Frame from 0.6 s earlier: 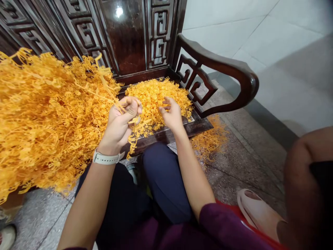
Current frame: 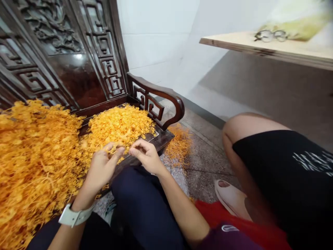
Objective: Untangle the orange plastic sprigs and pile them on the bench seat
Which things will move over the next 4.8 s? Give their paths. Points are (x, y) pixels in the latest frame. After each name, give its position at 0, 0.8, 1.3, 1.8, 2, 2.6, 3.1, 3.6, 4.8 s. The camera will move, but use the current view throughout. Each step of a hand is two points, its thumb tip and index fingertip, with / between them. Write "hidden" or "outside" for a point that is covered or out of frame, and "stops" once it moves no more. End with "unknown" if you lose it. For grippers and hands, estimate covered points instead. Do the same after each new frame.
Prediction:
orange plastic sprig: (113, 147) (150, 132) (153, 123) (109, 117) (104, 115) (112, 131) (116, 131) (115, 130) (101, 136)
left hand: (124, 148)/(123, 152) (166, 112)/(174, 130) (186, 130)/(161, 119) (117, 137)/(111, 127) (107, 134)/(104, 130) (96, 134)/(102, 130) (101, 137)/(106, 137) (91, 143)/(97, 147) (93, 139)/(99, 143)
right hand: (128, 151)/(131, 153) (200, 153)/(195, 147) (170, 145)/(163, 146) (127, 118)/(130, 122) (117, 117)/(121, 119) (104, 134)/(103, 133) (109, 130)/(113, 132) (112, 128)/(114, 135) (100, 141)/(106, 145)

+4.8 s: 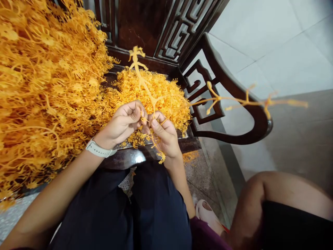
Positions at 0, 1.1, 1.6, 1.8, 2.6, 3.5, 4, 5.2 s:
orange plastic sprig: (155, 111) (150, 109) (163, 108) (159, 110) (167, 106) (151, 103) (153, 108) (154, 113)
left hand: (145, 110)/(141, 117) (143, 106)/(148, 102) (152, 112)/(147, 121) (160, 132)/(149, 132) (144, 109)/(144, 109) (141, 106)/(138, 102) (151, 117)/(149, 114) (151, 118)/(146, 125)
right hand: (152, 119)/(151, 126) (149, 117)/(145, 119) (172, 106)/(152, 103) (175, 106)/(153, 102) (176, 107)/(164, 115) (167, 110)/(163, 106) (153, 115)/(154, 112) (154, 118)/(152, 122)

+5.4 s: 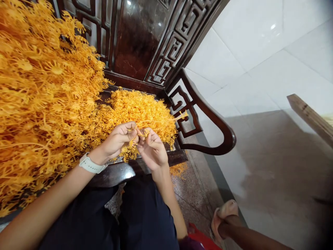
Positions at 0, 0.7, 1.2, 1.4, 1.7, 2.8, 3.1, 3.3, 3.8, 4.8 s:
orange plastic sprig: (142, 130) (108, 111) (111, 110) (115, 113) (124, 119) (107, 121) (111, 114) (117, 118) (119, 122) (108, 114)
left hand: (142, 132)/(138, 135) (112, 109)/(102, 107) (117, 111)/(110, 107) (129, 121)/(122, 114) (140, 133)/(135, 126) (116, 108)/(121, 117) (118, 115)/(117, 107) (128, 126)/(125, 112) (128, 119)/(132, 119) (112, 113)/(108, 120)
right hand: (146, 134)/(145, 136) (167, 128)/(164, 130) (154, 131)/(158, 123) (146, 132)/(148, 127) (137, 134)/(141, 131) (143, 135)/(149, 137) (148, 130)/(152, 121) (143, 134)/(141, 129) (135, 142)/(136, 141) (157, 135)/(152, 138)

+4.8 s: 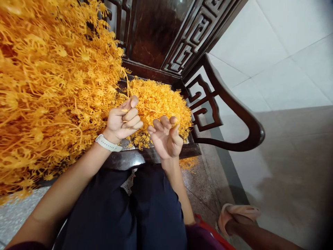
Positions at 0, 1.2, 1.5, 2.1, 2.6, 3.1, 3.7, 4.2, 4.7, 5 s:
orange plastic sprig: (129, 101) (125, 106) (138, 116) (156, 99) (149, 130) (146, 97) (140, 98) (150, 103) (183, 112) outside
left hand: (133, 100)/(129, 107) (118, 105)/(130, 129) (133, 145)/(140, 153) (143, 96)/(150, 112) (152, 109)/(152, 112) (156, 115)/(152, 116) (156, 119)/(148, 112) (158, 120)/(152, 116) (156, 120)/(154, 114) (153, 118)/(153, 114)
right hand: (179, 123)/(171, 127) (157, 119)/(153, 115) (159, 123)/(161, 114) (158, 122)/(160, 114) (160, 119)/(163, 116) (155, 121)/(158, 119) (148, 124)/(153, 120) (151, 122)/(156, 130) (168, 120)/(169, 133) (282, 164)/(262, 165)

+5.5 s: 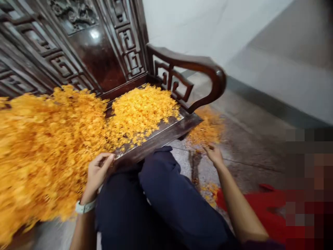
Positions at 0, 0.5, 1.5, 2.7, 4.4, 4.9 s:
orange plastic sprig with flowers: hidden hidden hidden (25, 122) (82, 152) (138, 163)
left hand: (116, 155)/(116, 156) (89, 150)/(89, 147) (55, 150)/(15, 139) (27, 147)/(7, 138) (58, 119)/(42, 109) (33, 119)/outside
right hand: (202, 143)/(205, 147) (172, 149)/(171, 148) (35, 129)/(40, 117) (34, 110)/(35, 112) (115, 157)/(113, 163) (175, 157)/(176, 167)

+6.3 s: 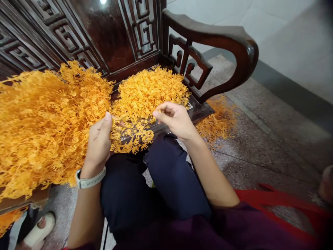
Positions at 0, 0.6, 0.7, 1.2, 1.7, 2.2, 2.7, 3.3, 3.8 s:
orange plastic sprig with flowers: (133, 133) (128, 114) (129, 112) (129, 116) (124, 116) (130, 119) (125, 121) (123, 123) (125, 121)
right hand: (152, 108)/(156, 110) (126, 94)/(129, 92) (125, 93)/(130, 93) (124, 99)/(132, 101) (129, 88)/(137, 81) (128, 99)/(132, 101) (124, 104)/(128, 109) (122, 103)/(130, 108) (123, 100)/(132, 104)

